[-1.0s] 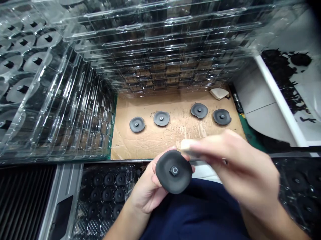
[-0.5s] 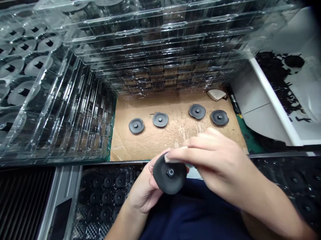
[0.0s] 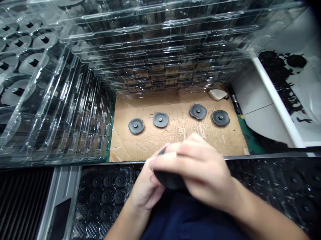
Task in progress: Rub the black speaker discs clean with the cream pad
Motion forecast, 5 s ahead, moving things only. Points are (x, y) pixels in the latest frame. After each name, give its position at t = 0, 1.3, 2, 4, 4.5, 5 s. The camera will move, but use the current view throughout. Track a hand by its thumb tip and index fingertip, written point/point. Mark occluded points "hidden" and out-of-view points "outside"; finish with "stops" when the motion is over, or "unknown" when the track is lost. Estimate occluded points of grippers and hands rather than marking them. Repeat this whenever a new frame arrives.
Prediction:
black speaker disc: (170, 172) (156, 154) (138, 157) (162, 182) (164, 178) (166, 174)
cream triangular pad: hidden (157, 140) (173, 144) (174, 153) (168, 154) (158, 156)
left hand: (172, 171)/(171, 146) (151, 158)/(156, 138) (124, 162)/(141, 144) (159, 184)/(172, 163) unknown
right hand: (178, 163)/(154, 171) (169, 148)/(155, 145) (174, 147)/(171, 138) (180, 149)/(173, 143) (163, 186)/(150, 186) (170, 159)/(156, 161)

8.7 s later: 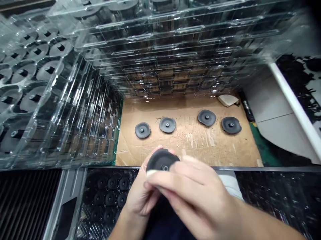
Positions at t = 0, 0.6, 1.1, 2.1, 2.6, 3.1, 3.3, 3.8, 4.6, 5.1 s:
black speaker disc: (164, 168) (163, 164) (177, 170) (105, 204) (84, 213) stops
cream triangular pad: (152, 175) (187, 144) stops
black speaker disc: hidden hidden hidden hidden hidden hidden hidden hidden (214, 159) (170, 132)
left hand: (164, 170)/(165, 149) (143, 172)/(159, 147) (180, 191)/(148, 154) (91, 235)/(91, 229) (72, 230)/(67, 229) (143, 179)/(153, 176) (145, 151)/(151, 147) unknown
right hand: (172, 182)/(154, 175) (191, 148)/(185, 141) (197, 167)/(183, 165) (162, 175)/(166, 170) (158, 174)/(162, 172) (186, 159)/(182, 155) unknown

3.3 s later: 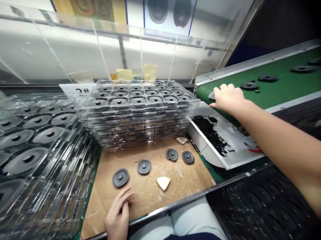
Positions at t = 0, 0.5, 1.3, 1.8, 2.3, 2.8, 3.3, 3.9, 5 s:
cream triangular pad: (163, 183) (163, 183) (163, 183) (164, 184) (157, 192) (161, 210) (169, 190) stops
black speaker disc: (214, 95) (208, 129) (177, 181) (148, 170) (146, 173) (150, 179) (156, 190) (164, 187) (160, 186)
right hand: (204, 98)/(215, 94) (203, 138)/(195, 131) (175, 174)/(162, 188) (164, 188)/(161, 179) (159, 190)/(151, 185) (164, 203)/(153, 200) (172, 194)/(162, 193) (179, 202)/(168, 201) (172, 203)/(162, 198)

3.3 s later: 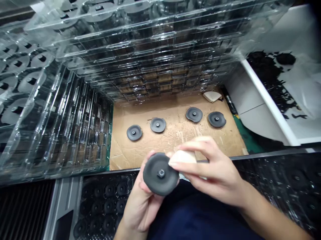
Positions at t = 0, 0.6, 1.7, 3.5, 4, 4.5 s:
cream triangular pad: (183, 161) (185, 161) (185, 161) (173, 165) (177, 160) (172, 148)
black speaker disc: (161, 173) (175, 176) (169, 170) (187, 177) hidden hidden
left hand: (149, 173)/(152, 154) (163, 183)/(165, 158) (159, 176)/(154, 154) (177, 184)/(175, 152) unknown
right hand: (187, 168)/(173, 167) (195, 179)/(180, 177) (185, 177)/(172, 171) (198, 177)/(177, 174) (188, 166)/(170, 173) (180, 149)/(166, 152)

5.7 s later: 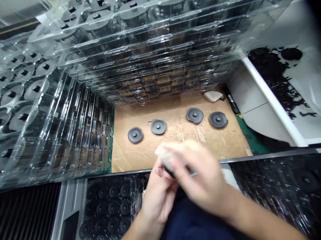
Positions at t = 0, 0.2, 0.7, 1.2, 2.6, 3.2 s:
cream triangular pad: (167, 157) (176, 179) (160, 158) (170, 164) (160, 172) (195, 155)
black speaker disc: (171, 169) (171, 165) (168, 168) (179, 184) (177, 191) (167, 168)
left hand: (169, 165)/(168, 148) (177, 165)/(171, 147) (178, 175)/(172, 155) (181, 186)/(182, 164) (176, 181)/(174, 168) (172, 177)/(159, 149)
right hand: (180, 157)/(169, 148) (172, 172)/(160, 170) (178, 170)/(163, 162) (186, 163)/(166, 169) (187, 173)/(165, 170) (200, 155)/(191, 144)

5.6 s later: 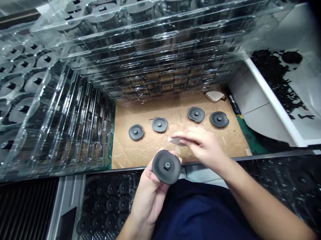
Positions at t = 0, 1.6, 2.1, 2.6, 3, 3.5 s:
cream triangular pad: (177, 141) hidden (172, 171) (177, 175) (195, 173) (166, 177)
black speaker disc: (167, 167) (164, 174) (166, 175) (168, 175) (164, 170) (169, 171)
left hand: (164, 166)/(166, 149) (158, 175)/(164, 156) unknown
right hand: (178, 144)/(167, 144) (185, 155)/(177, 155) (175, 179)/(159, 191) (184, 185)/(167, 173) (200, 170)/(186, 160) (167, 180)/(154, 177)

